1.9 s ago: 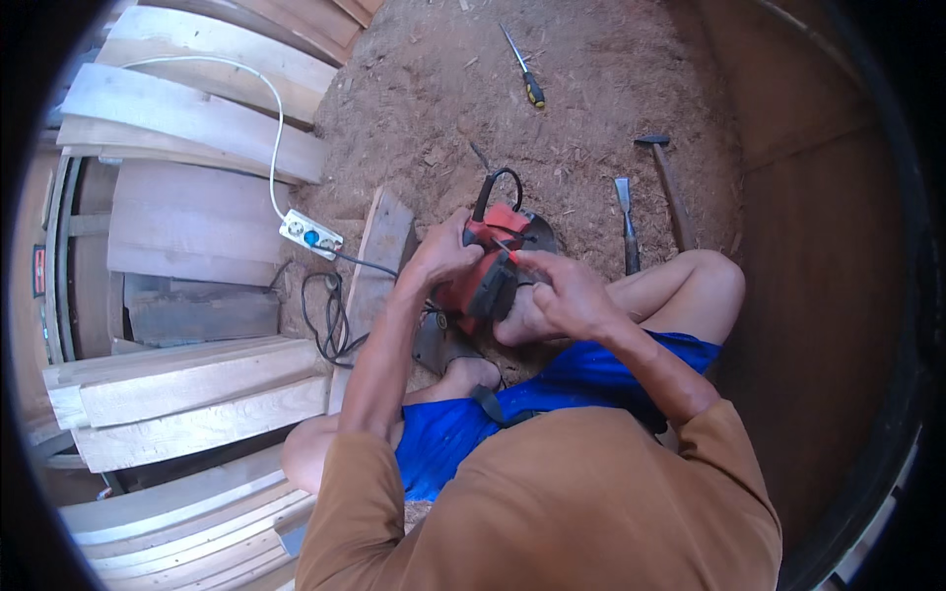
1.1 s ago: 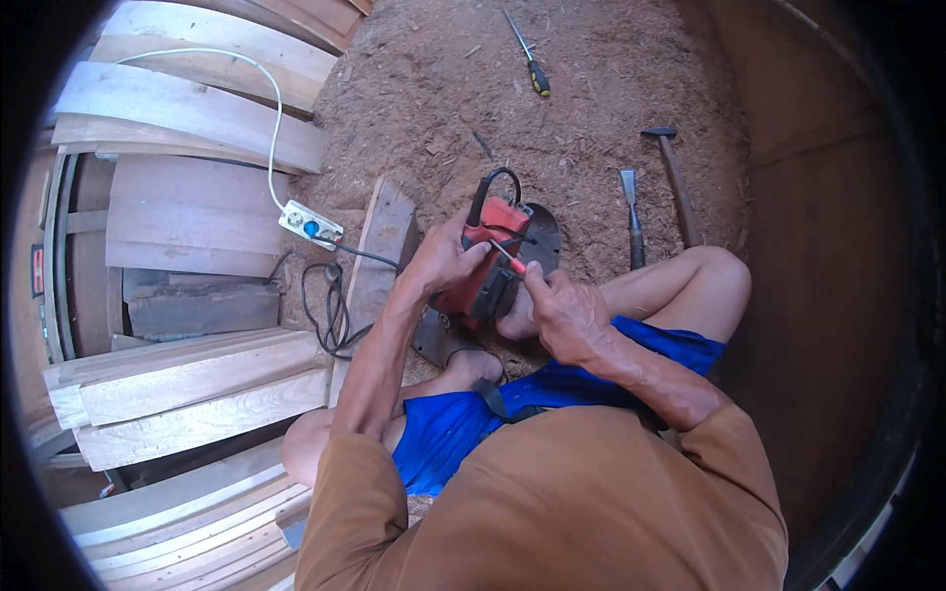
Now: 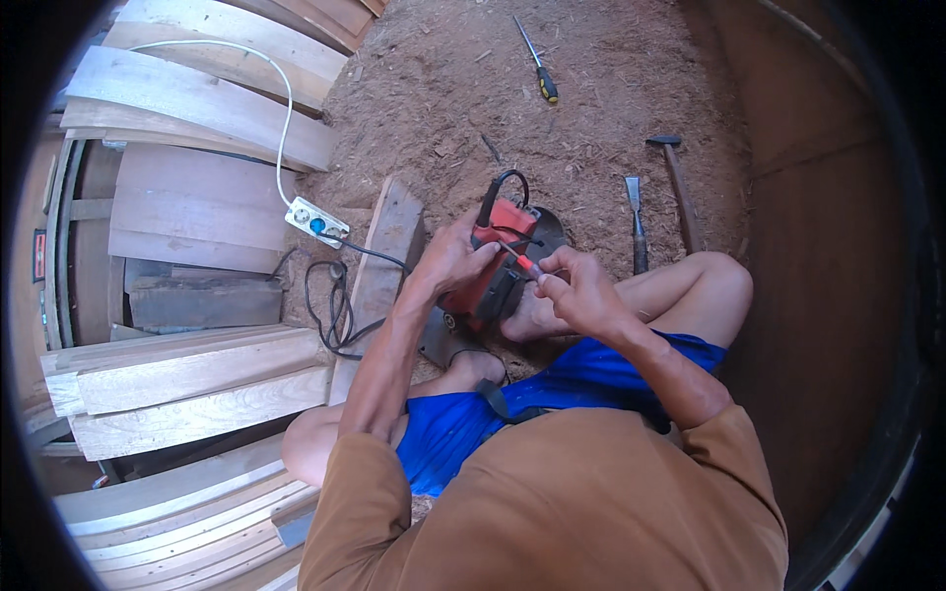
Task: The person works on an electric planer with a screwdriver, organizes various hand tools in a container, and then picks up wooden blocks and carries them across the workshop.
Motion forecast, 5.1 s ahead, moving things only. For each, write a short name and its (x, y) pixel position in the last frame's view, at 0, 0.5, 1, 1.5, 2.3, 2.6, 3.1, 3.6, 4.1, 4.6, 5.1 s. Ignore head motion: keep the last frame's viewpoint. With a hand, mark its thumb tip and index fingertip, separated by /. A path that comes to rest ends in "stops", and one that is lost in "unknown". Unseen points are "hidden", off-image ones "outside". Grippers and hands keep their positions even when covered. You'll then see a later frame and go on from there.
red electric planer: (492, 264) (490, 263) (489, 264) (494, 261) (492, 263) (491, 262) (492, 261) (492, 261) (504, 246) (512, 189) (499, 204)
red-handled screwdriver: (526, 264) (529, 263) (527, 261) (532, 260) (527, 262) (527, 260) (529, 262) (538, 259) (616, 202) (610, 195) (610, 195)
left hand: (495, 246)/(491, 219) (490, 245)/(487, 215) (492, 243)/(485, 213) (497, 241)/(491, 211) (495, 248)/(491, 212) (495, 244)/(488, 220) (495, 249)/(494, 216) (499, 248)/(493, 218) (499, 251)/(509, 214) (499, 219)/(520, 194) (475, 218)/(488, 206)
right hand: (543, 281)/(542, 278) (541, 266)/(539, 263) (547, 281)/(549, 261) (552, 287)/(562, 261) (553, 289)/(544, 267) (552, 282)/(547, 262) (549, 275)/(542, 261) (561, 269)/(551, 263) (623, 204)/(626, 196) (518, 211)/(519, 156) (486, 223)/(489, 169)

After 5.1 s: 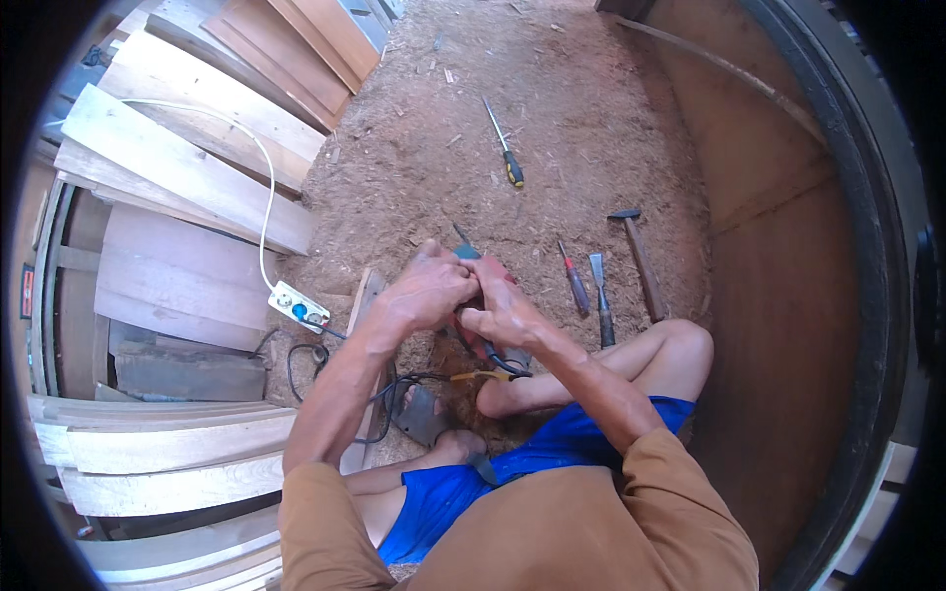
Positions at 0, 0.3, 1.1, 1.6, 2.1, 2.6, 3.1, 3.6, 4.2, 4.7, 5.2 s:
red electric planer: (473, 295) (440, 254) (432, 270) (432, 270) (432, 270) (432, 270) (429, 270) (511, 171) (606, 200) (599, 207) (629, 195)
red-handled screwdriver: (572, 278) (572, 278) (603, 279) (614, 247) (637, 250) (585, 256) (600, 272) stops
black-handled chisel: (603, 300) (603, 300) (606, 299) (612, 295) (638, 280) (600, 301) stops
black power cord with yellow tape: (313, 372) (313, 372) (342, 385) (333, 396) (348, 389) (350, 375) (351, 384) (356, 381) (357, 377) (361, 375) (364, 354)
left hand: (452, 311)/(463, 299) (431, 272)/(437, 268) (347, 343)/(353, 324) (302, 345)/(306, 346) (363, 446)/(328, 410) (335, 407)/(328, 405) (334, 437)/(324, 430) (341, 432)/(331, 421) (343, 430)/(335, 419) (324, 405)/(310, 397) (325, 384)/(322, 378)
right hand: (463, 318)/(463, 264) (442, 281)/(448, 241) (605, 297)/(616, 289) (607, 274)/(612, 274) (631, 276)/(639, 278) (581, 260)/(599, 248) (418, 244)/(421, 256) (509, 104)/(504, 126) (602, 133)/(598, 158) (590, 148)/(593, 172) (632, 128)/(631, 151)

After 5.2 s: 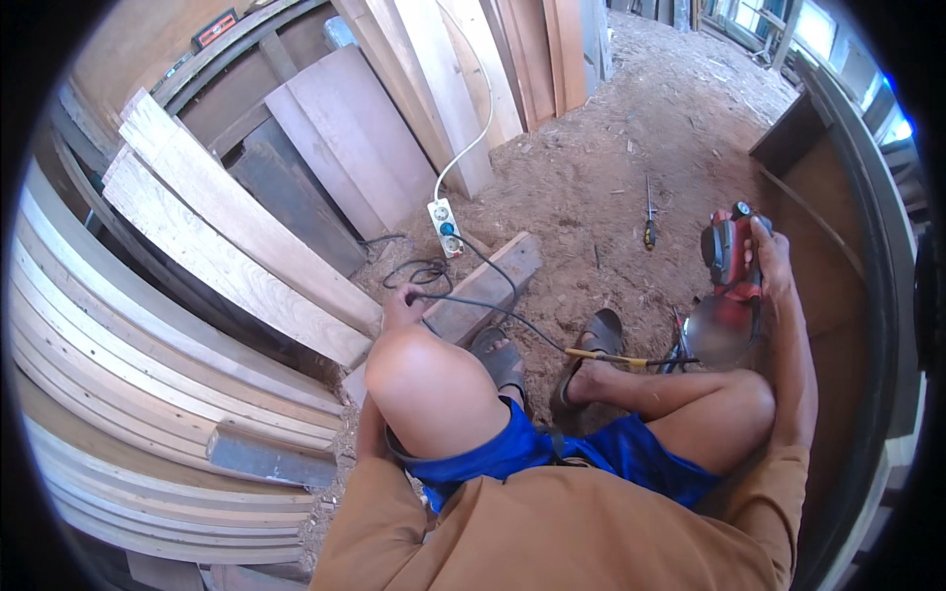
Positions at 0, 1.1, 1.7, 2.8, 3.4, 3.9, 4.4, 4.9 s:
red electric planer: (735, 263) (643, 216) (615, 201) (611, 216) stops
black power cord with yellow tape: (466, 298) (552, 290) (530, 271) stops
short black cable offcut: (383, 238) (383, 238) (374, 252) (525, 183) (561, 188) (572, 286) hidden hidden
left hand: (420, 299)/(420, 293) (509, 286)/(520, 280) (394, 254)/(396, 244) (511, 146)/(521, 149) (485, 128)/(484, 132) (465, 151)/(464, 154) (473, 174)/(472, 177) (408, 232)/(403, 233)
right hand: (753, 218)/(747, 234) (647, 183)/(650, 198) (620, 176)/(623, 188) (546, 208)/(541, 220) (616, 196)/(627, 209) (606, 287)/(617, 290) (686, 181)/(678, 182) (659, 263)/(651, 249)

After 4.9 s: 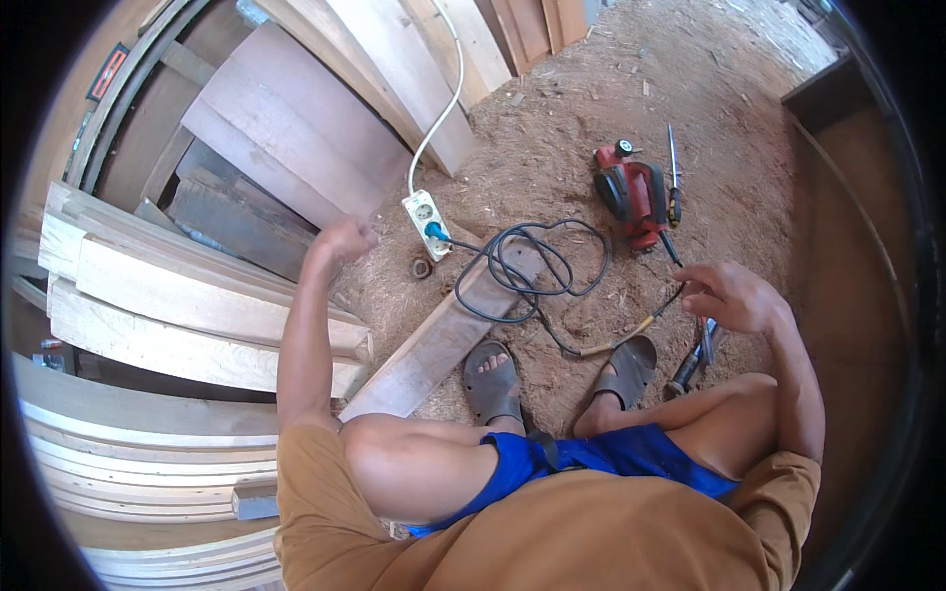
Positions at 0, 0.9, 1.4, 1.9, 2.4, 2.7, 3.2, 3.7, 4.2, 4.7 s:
red-handled screwdriver: (708, 343) (708, 343) (708, 343) (743, 254) (699, 196) (677, 195) (704, 203) (724, 334) (699, 340) (712, 302)
long black and yellow screwdriver: (674, 183) (674, 183) (674, 183) (674, 183) (674, 183) (674, 183) (697, 199) (720, 324) (704, 311) (705, 305)
black-handled chisel: (693, 359) (693, 359) (693, 359) (693, 359) (693, 359) (693, 359) (693, 359) (693, 359) (694, 357) (680, 329)
small round metal ring: (421, 267) (395, 259) (372, 249) (343, 236) (419, 196) hidden hidden hidden hidden hidden
left hand: (380, 236)/(376, 235) (391, 271)/(388, 258) (363, 243)/(357, 263) (348, 226)/(357, 224) (402, 208)/(417, 208) (432, 208)/(447, 203) (457, 211)/(466, 216) (513, 206)/(522, 205) (507, 222)/(515, 220) (591, 304)/(592, 294)
right hand: (691, 306)/(682, 277) (728, 276)/(728, 254) (736, 315)/(741, 317) (739, 281)/(743, 288) (695, 217)/(705, 220) (674, 216)/(681, 218) (698, 230)/(706, 238) (704, 348)/(705, 353) (691, 353)/(699, 359) (690, 315)/(690, 320)

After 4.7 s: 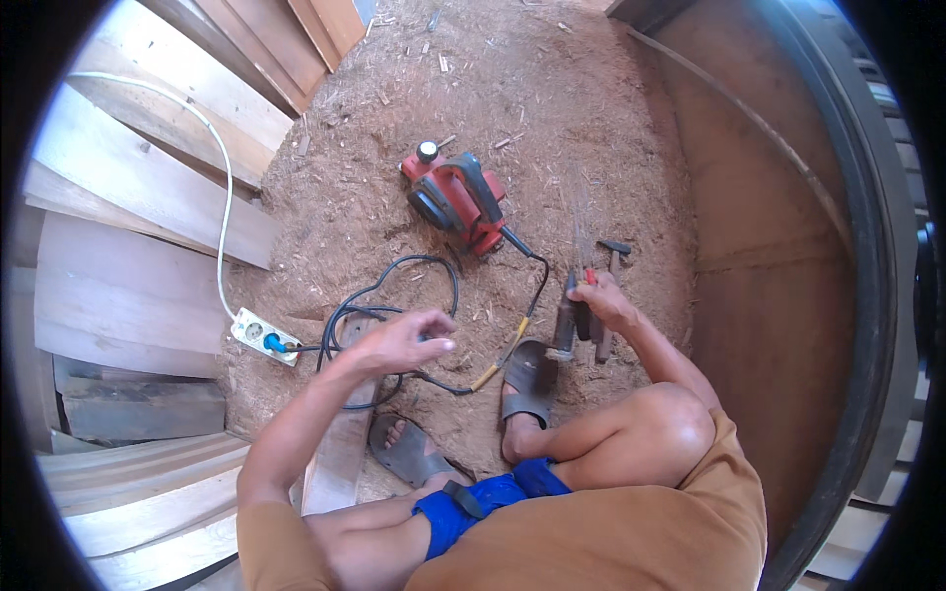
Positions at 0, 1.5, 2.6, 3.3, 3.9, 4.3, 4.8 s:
red-handled screwdriver: (590, 276) hidden (237, 198) hidden hidden hidden hidden
long black and yellow screwdriver: (581, 288) (304, 304) (251, 209) outside outside (206, 562) (195, 528)
black-handled chisel: (565, 316) (305, 280) (267, 185) outside outside (223, 583) (198, 545)
wooden-handled hammer: (609, 293) (609, 292) (549, 213) (558, 460) hidden (849, 460) (816, 500)
left hand: (452, 350)/(452, 331) (286, 245)/(302, 269) (255, 125)/(263, 165) (291, 571)/outside (203, 561)/(224, 581) (164, 483)/(185, 516) (159, 451)/(171, 479)
right hand: (571, 293)/(573, 297) (603, 319)/(617, 317) (525, 273)/(525, 286) (527, 468)/(521, 480) (895, 324)/(891, 326) (822, 478)/(819, 474) (787, 512)/(777, 512)

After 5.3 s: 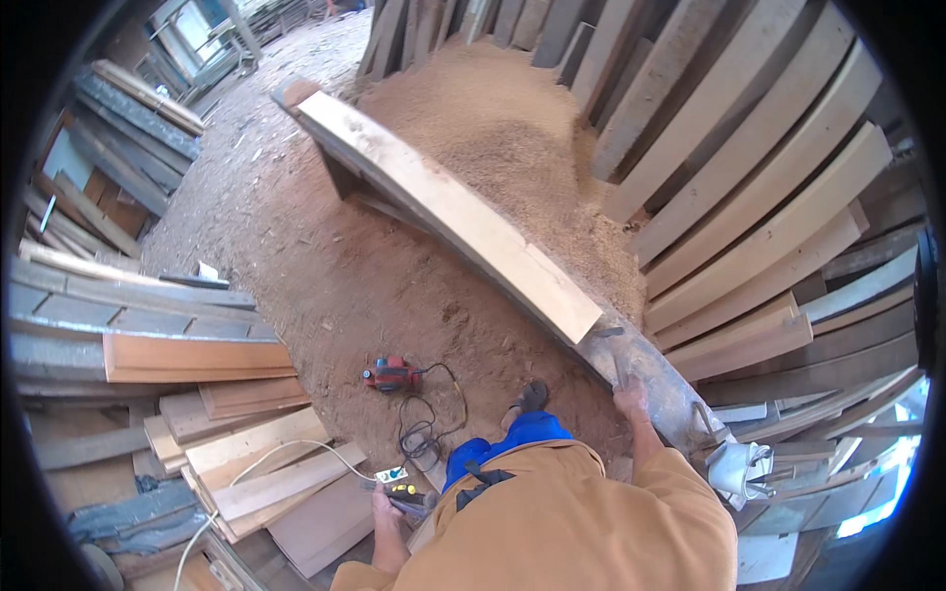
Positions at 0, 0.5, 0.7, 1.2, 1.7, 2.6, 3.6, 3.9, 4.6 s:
long black and yellow screwdriver: (399, 492) (455, 380) (501, 350) (564, 327) (597, 342) (711, 440) (699, 420) (701, 414) (761, 449)
black-handled chisel: (404, 507) (447, 379) (500, 341) (573, 315) (604, 332) (720, 431) (697, 412) (699, 409) (717, 427)
left hand: (376, 481)/(387, 485) (449, 345)/(452, 360) (514, 316)/(510, 332) (590, 310)/(577, 323) (624, 330)/(608, 340) (731, 419)/(721, 432) (700, 418)/(694, 425) (703, 422)/(697, 422) (729, 417)/(719, 424)
right hand: (618, 386)/(626, 378) (614, 364)/(620, 363) (593, 358)/(595, 356) (561, 462)/(559, 470) (572, 476)/(569, 477) (709, 460)/(701, 452) (684, 445)/(704, 439) (684, 444)/(695, 443) (740, 461)/(741, 458)

